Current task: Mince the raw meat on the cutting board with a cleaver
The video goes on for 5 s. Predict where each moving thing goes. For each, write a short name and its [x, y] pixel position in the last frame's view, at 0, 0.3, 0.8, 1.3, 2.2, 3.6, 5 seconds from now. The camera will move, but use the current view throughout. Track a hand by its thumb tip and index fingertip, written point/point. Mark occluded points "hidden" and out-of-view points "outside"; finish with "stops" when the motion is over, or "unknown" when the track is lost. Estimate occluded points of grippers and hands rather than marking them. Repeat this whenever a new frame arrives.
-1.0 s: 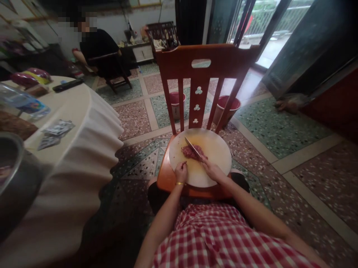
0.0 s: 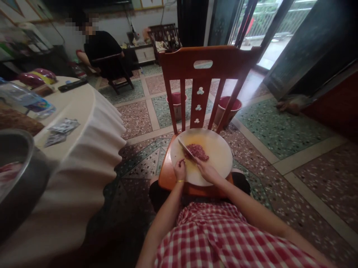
steel cleaver: [187, 150] [185, 145] [193, 154] [194, 136] [196, 149] [204, 144] [194, 150]
right hand: [200, 164]/[197, 154] [199, 165]/[196, 155] [203, 165]/[200, 156] [206, 159]/[202, 148] [206, 162]/[202, 154] [209, 159]/[208, 152] [205, 163]/[201, 155]

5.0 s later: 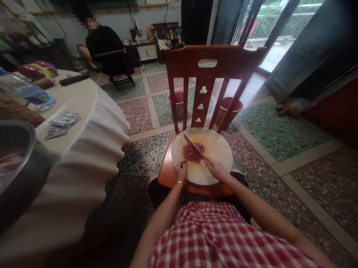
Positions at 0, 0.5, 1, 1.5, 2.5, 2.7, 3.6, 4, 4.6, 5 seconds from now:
steel cleaver: [194, 147] [191, 137] [189, 151] [190, 140] [198, 144] [201, 141] [206, 139] [208, 137] [210, 143] [206, 138]
right hand: [205, 161]/[201, 152] [204, 162]/[201, 153] [200, 165]/[196, 158] [203, 163]/[199, 153] [208, 159]/[205, 149] [211, 156]/[208, 147] [215, 157]/[211, 148] [217, 154]/[213, 145] [218, 155]/[214, 147] [214, 154]/[210, 146]

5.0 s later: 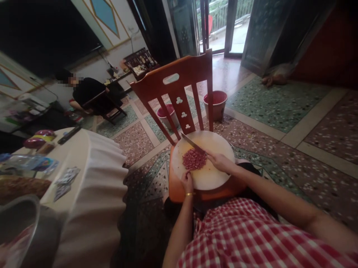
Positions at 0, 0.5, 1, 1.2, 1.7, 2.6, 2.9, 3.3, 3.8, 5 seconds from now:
steel cleaver: [195, 146] [192, 150] [195, 155] [190, 152] [194, 158] [188, 153] [189, 151] [188, 150] [193, 162] [191, 160]
right hand: [208, 158]/[202, 151] [206, 162]/[201, 154] [206, 164]/[200, 157] [205, 166]/[199, 158] [206, 168]/[200, 161] [206, 169]/[200, 160] [206, 168]/[200, 159] [206, 169]/[200, 159] [206, 171]/[202, 166] [211, 173]/[204, 164]

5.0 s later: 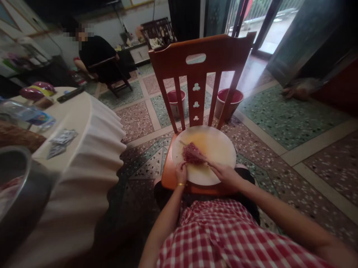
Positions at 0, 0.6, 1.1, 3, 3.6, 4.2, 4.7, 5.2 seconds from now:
steel cleaver: [194, 152] [189, 145] [188, 155] hidden [201, 132] [189, 142] [208, 145] [203, 157]
left hand: [183, 165]/[186, 162] [183, 166]/[186, 162] [182, 166]/[184, 163] [177, 160]/[177, 156] [195, 153]/[196, 147] [183, 162]/[185, 160] [186, 149]/[189, 147] [196, 161]/[198, 154]
right hand: [212, 169]/[206, 160] [204, 165]/[200, 155] [200, 169]/[196, 160] unknown

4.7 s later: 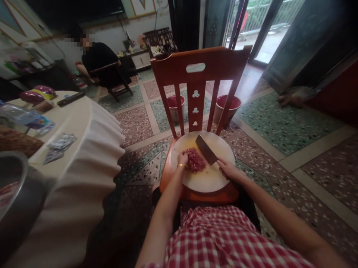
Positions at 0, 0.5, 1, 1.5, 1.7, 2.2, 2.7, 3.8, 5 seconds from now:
steel cleaver: [208, 151] [203, 163] [196, 157] [193, 153] [196, 160] [193, 151] [193, 163] [197, 154] [207, 159]
left hand: [186, 154]/[188, 153] [196, 167]/[198, 160] [186, 171]/[189, 168] [185, 172]/[187, 169] [185, 172]/[187, 168] [186, 172]/[189, 170] [187, 174]/[189, 172] [186, 173]/[188, 169] [187, 167]/[188, 163]
right hand: [216, 161]/[212, 157] [220, 174]/[214, 168] [205, 168]/[200, 160] [206, 173]/[202, 162] [208, 172]/[203, 163] [207, 174]/[202, 162] [205, 175]/[201, 166] [209, 171]/[204, 163] [218, 168]/[212, 165]

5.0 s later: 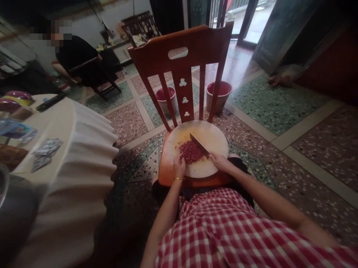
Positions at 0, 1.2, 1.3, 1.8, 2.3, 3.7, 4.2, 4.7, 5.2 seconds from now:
steel cleaver: [200, 146] [186, 150] [187, 150] [183, 144] [187, 151] [191, 137] [193, 145] [191, 135] [185, 150]
left hand: [182, 157]/[183, 153] [180, 161]/[182, 157] [180, 161]/[182, 157] [179, 162]/[181, 158] [179, 162]/[181, 158] [183, 163]/[183, 158] [182, 163]/[182, 158] [181, 162]/[181, 158] [178, 163]/[179, 158]
right hand: [211, 154]/[206, 151] [198, 160]/[193, 154] [198, 161]/[194, 155] [199, 162]/[194, 154] [199, 162]/[194, 158] [204, 155]/[199, 147] [204, 154]/[199, 150] [205, 155]/[199, 149] [199, 165]/[194, 158]

